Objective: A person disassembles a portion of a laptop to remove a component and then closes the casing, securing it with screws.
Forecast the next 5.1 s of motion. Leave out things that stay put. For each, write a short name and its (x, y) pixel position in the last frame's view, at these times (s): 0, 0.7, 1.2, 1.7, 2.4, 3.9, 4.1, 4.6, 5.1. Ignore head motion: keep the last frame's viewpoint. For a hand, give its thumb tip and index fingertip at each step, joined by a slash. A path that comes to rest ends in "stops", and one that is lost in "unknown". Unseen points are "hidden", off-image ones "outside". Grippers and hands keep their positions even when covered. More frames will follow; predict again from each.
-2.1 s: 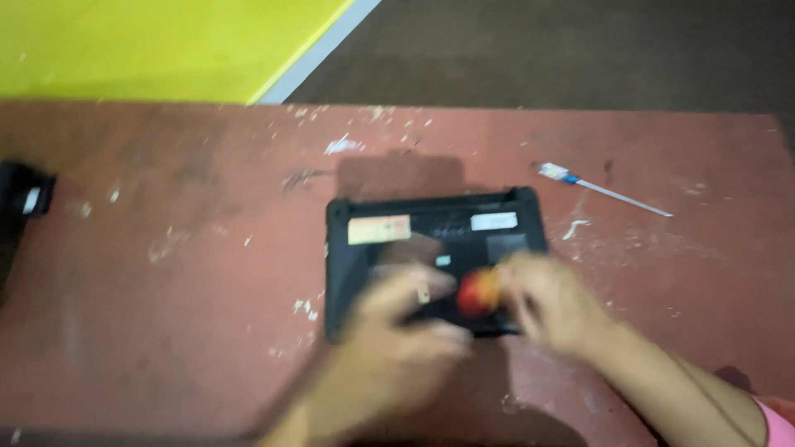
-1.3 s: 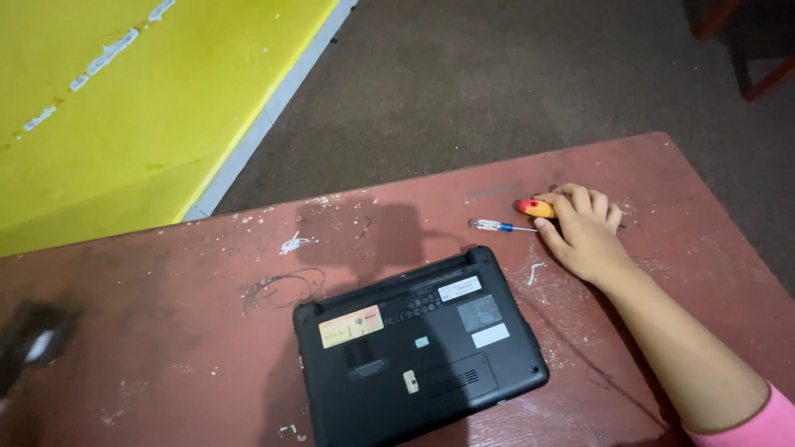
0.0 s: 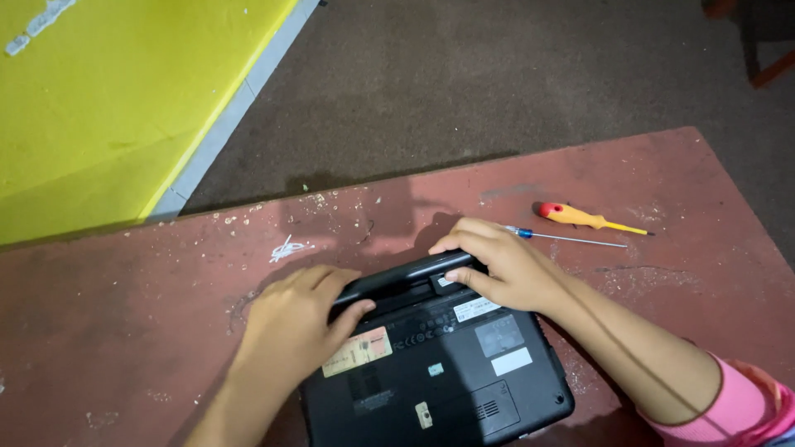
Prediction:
black laptop: (434, 372) (434, 372) (434, 372) (434, 372) (434, 372) (466, 434) (479, 378) (457, 387) (441, 377)
black laptop battery: (405, 276) (363, 289) (358, 291) (353, 291) (393, 382) hidden hidden hidden hidden
left hand: (367, 304)/(352, 279) (356, 307)/(329, 293) (354, 314)/(339, 292) (431, 342)/(372, 286) (429, 344)/(370, 280) (345, 443)/(353, 311) (361, 386)/(337, 309) (373, 348)/(347, 328) (424, 351)/(390, 285)
right hand: (448, 271)/(434, 254) (444, 275)/(434, 253) (453, 250)/(440, 248) (418, 332)/(424, 265) (411, 328)/(418, 261) (380, 342)/(381, 335) (454, 274)/(430, 292) (518, 290)/(490, 256) (500, 278)/(488, 267)

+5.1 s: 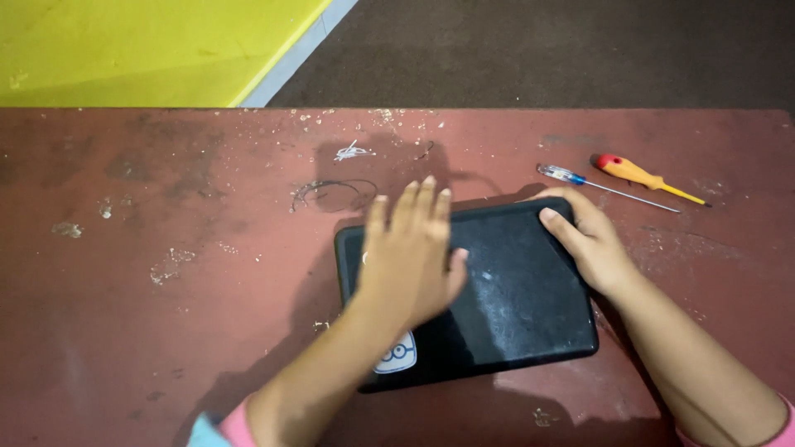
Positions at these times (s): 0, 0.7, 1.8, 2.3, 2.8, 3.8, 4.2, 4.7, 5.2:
black laptop: (470, 293) (472, 296) (410, 360) (629, 376) (521, 307) (455, 305) stops
black laptop battery: hidden hidden hidden (552, 291) (494, 228) (440, 216) (441, 219) (446, 224) (452, 223)
left hand: (463, 257)/(444, 191) (431, 271)/(431, 217) unknown
right hand: (546, 211)/(536, 203) (549, 212)/(539, 200) (473, 331)/(466, 250) outside/(660, 204) (618, 233)/(596, 187) (571, 251)/(558, 242) (585, 266)/(547, 242) (582, 269)/(538, 237) (586, 272)/(535, 236)

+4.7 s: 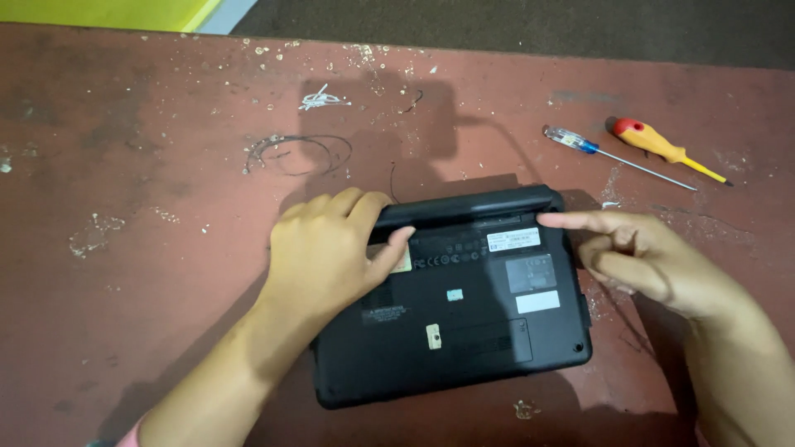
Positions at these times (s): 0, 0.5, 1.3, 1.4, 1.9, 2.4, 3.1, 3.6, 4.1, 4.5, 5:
black laptop: (447, 300) (449, 299) (448, 296) (451, 298) (451, 298) (451, 298) (451, 298) (451, 298) (451, 279) (439, 200) (435, 202)
black laptop battery: (440, 209) (439, 204) (426, 190) (430, 188) (436, 182) (432, 166) (195, 167) (32, 211) (74, 172) stops
orange screwdriver with red cap: (661, 148) (661, 148) (661, 148) (661, 148) (661, 148) (661, 148) (661, 148) (659, 148) (778, 134) (625, 174) (611, 192)
left hand: (403, 229)/(378, 212) (460, 219)/(430, 209) (365, 278)/(323, 252) (363, 280)/(325, 254) (366, 282)/(330, 257) (361, 263)/(320, 229) (181, 218)/(156, 195) (49, 281)/(15, 250) (426, 379)/(440, 268) (409, 302)/(427, 197) (408, 301)/(423, 199)
right hand: (589, 259)/(541, 219) (594, 264)/(539, 219) (507, 216)/(492, 166) (497, 214)/(478, 165) (510, 201)/(497, 165) (500, 179)/(486, 151) (520, 168)/(521, 124) (669, 160)/(667, 117) (735, 153)/(792, 102) (593, 206)/(650, 149) (551, 209)/(645, 175)

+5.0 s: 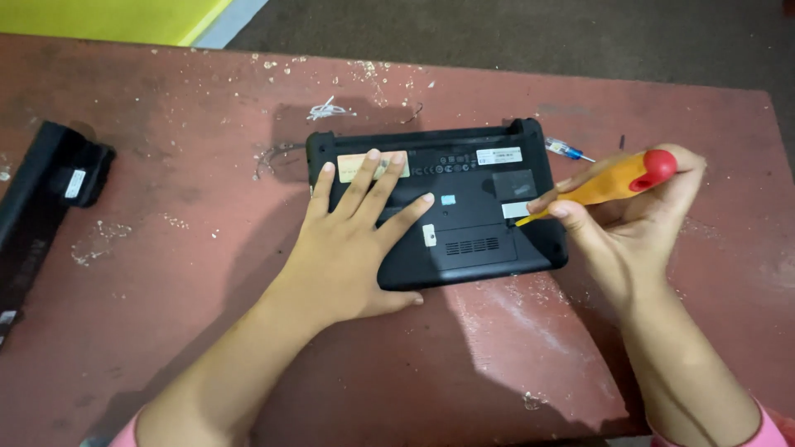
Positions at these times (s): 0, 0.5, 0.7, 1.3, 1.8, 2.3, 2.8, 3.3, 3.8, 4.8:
orange screwdriver with red cap: (602, 186) (576, 182) (585, 183) (599, 170) (579, 176) (595, 186) (594, 197) (600, 199) stops
right hand: (552, 202)/(634, 167) (541, 207)/(572, 170) (558, 205)/(557, 193) (570, 184)/(609, 148) (618, 177)/(614, 121) (646, 182)/(618, 140) (649, 167)/(626, 166) (658, 195)/(644, 230) (650, 200)/(636, 189) (659, 193)/(656, 165)

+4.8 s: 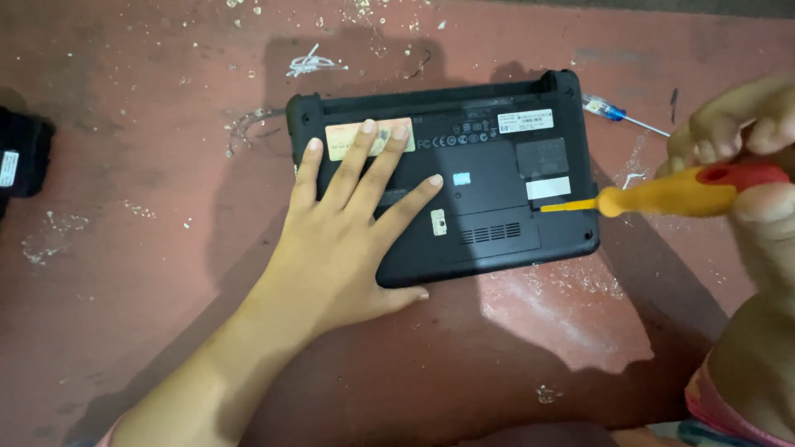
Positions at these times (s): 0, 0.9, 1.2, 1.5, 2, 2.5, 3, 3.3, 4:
orange screwdriver with red cap: (665, 195) (532, 182) (533, 178) (537, 208) (526, 195) (467, 210) (482, 204) (479, 201) (489, 176)
left hand: (419, 299)/(437, 180) (418, 297)/(434, 183) (421, 296)/(432, 183) (419, 297)/(433, 184) (414, 297)/(430, 184) (454, 227)/(471, 201) (496, 245)/(458, 199) (504, 226)/(459, 195) (471, 225)/(478, 165)
right hand: (749, 187)/(745, 147) (529, 195)/(561, 150) (529, 189)/(552, 154) (513, 224)/(555, 177) (534, 217)/(525, 135) (468, 221)/(406, 208) (497, 224)/(436, 167) (513, 195)/(483, 183) (528, 181)/(480, 133)

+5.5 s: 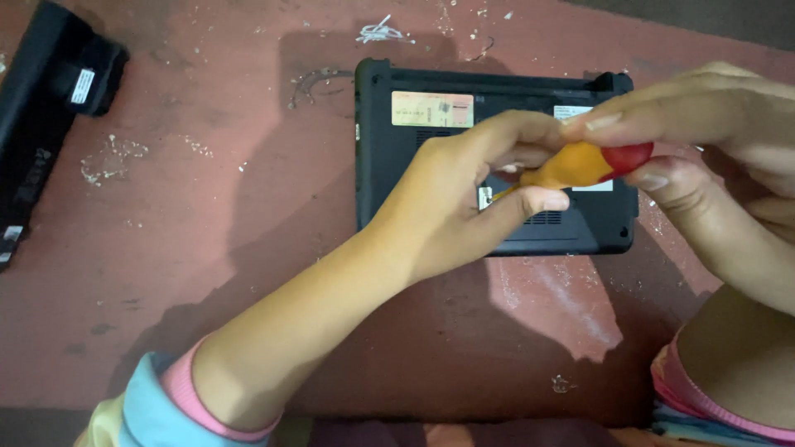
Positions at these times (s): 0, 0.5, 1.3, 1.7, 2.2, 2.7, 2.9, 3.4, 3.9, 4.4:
orange screwdriver with red cap: (569, 168) (584, 165) (563, 154) (625, 146) (662, 141) stops
thin screwdriver with clear blue handle: (705, 140) (705, 140) (705, 140) (705, 140) (705, 140) outside (791, 150) (792, 182) (741, 177) (752, 180)
left hand: (560, 201)/(569, 137) (550, 189)/(575, 142) (538, 196)/(537, 154) (521, 243)/(513, 169) (510, 249)/(502, 198) (510, 250)/(499, 198) (512, 250)/(500, 197) (513, 249)/(503, 194) (513, 252)/(505, 194) (525, 237)/(529, 190)
right hand: (641, 161)/(591, 137) (642, 158)/(604, 128) (586, 191)/(559, 172) unknown

